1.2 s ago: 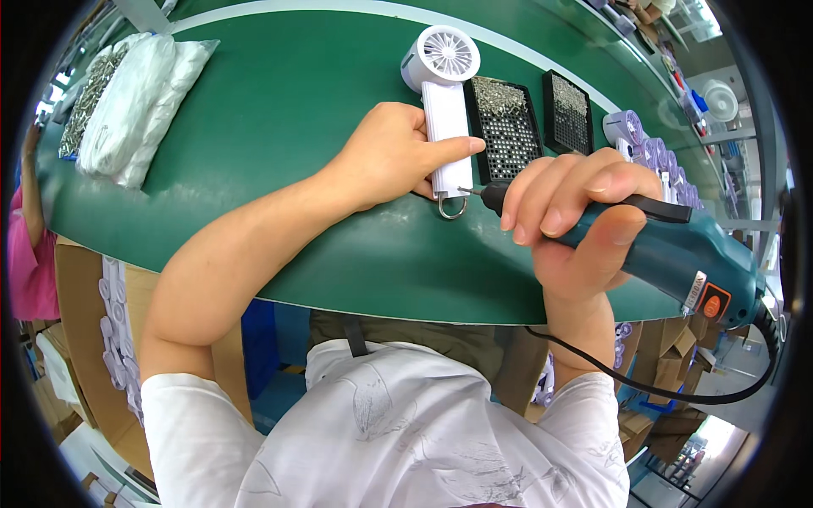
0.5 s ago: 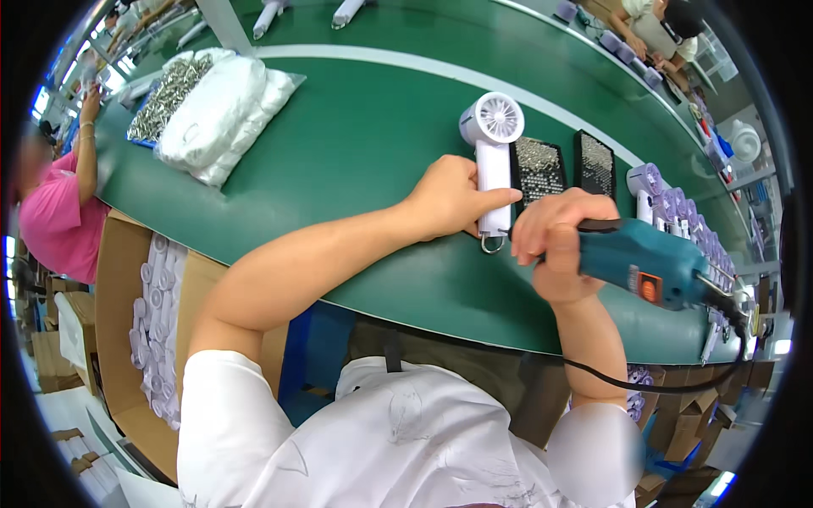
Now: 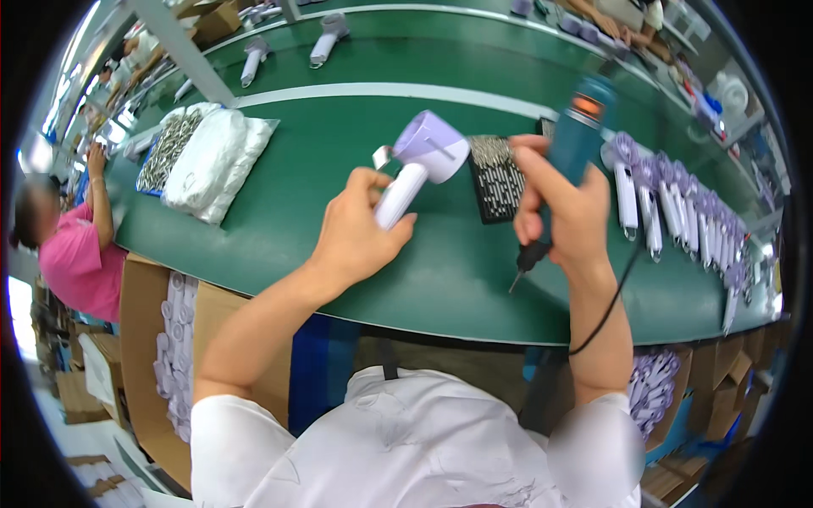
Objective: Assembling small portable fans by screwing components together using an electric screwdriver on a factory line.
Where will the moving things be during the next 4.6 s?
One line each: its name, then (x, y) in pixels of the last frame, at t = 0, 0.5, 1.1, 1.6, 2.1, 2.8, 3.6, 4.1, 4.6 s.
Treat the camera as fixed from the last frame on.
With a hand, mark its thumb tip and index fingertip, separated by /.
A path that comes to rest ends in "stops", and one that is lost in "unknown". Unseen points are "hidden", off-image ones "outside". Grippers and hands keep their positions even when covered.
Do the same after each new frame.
white and lavender handheld fan: (414, 173) (430, 252) (441, 256) (465, 271) (465, 270) (467, 270) (470, 274) (471, 273) (467, 267)
teal corded electric screwdriver: (565, 171) (488, 185) (585, 163) (596, 167) (590, 160) (586, 155) (561, 184) (564, 187) (590, 196)
left hand: (405, 215)/(384, 185) (416, 264)/(400, 244) (430, 237)/(452, 183) (453, 257)/(468, 202) (454, 260)/(467, 203) (456, 257)/(470, 204) (462, 262)/(476, 208) (464, 262)/(477, 207) (464, 245)/(479, 199)
right hand: (526, 152)/(516, 146) (462, 196)/(464, 191) (572, 126)/(548, 137) (581, 134)/(563, 129) (554, 134)/(544, 133) (550, 124)/(548, 128) (571, 157)/(512, 142) (581, 160)/(519, 144) (632, 165)/(566, 134)

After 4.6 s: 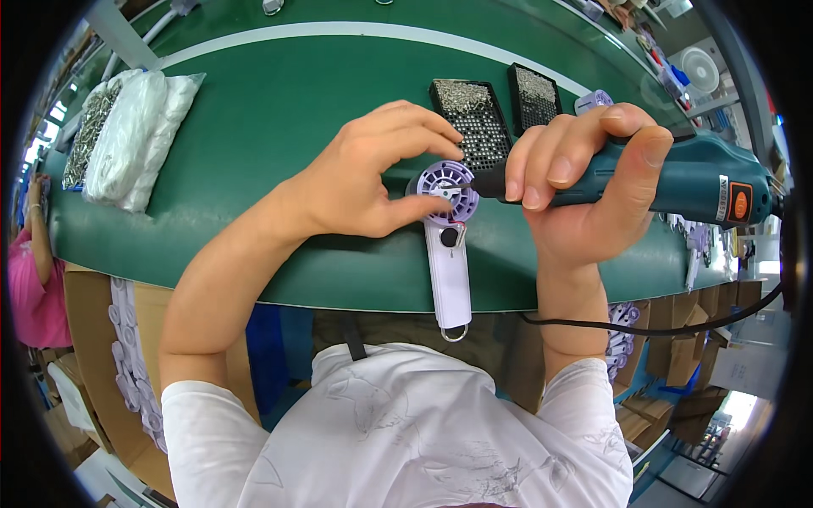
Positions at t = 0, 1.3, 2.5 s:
teal corded electric screwdriver: (629, 178) (625, 169) (510, 117)
left hand: (439, 211)/(460, 157) (431, 227)/(460, 159) (436, 221)/(454, 146)
right hand: (673, 151)/(614, 100) (628, 132)/(566, 96) (431, 140)/(433, 105)

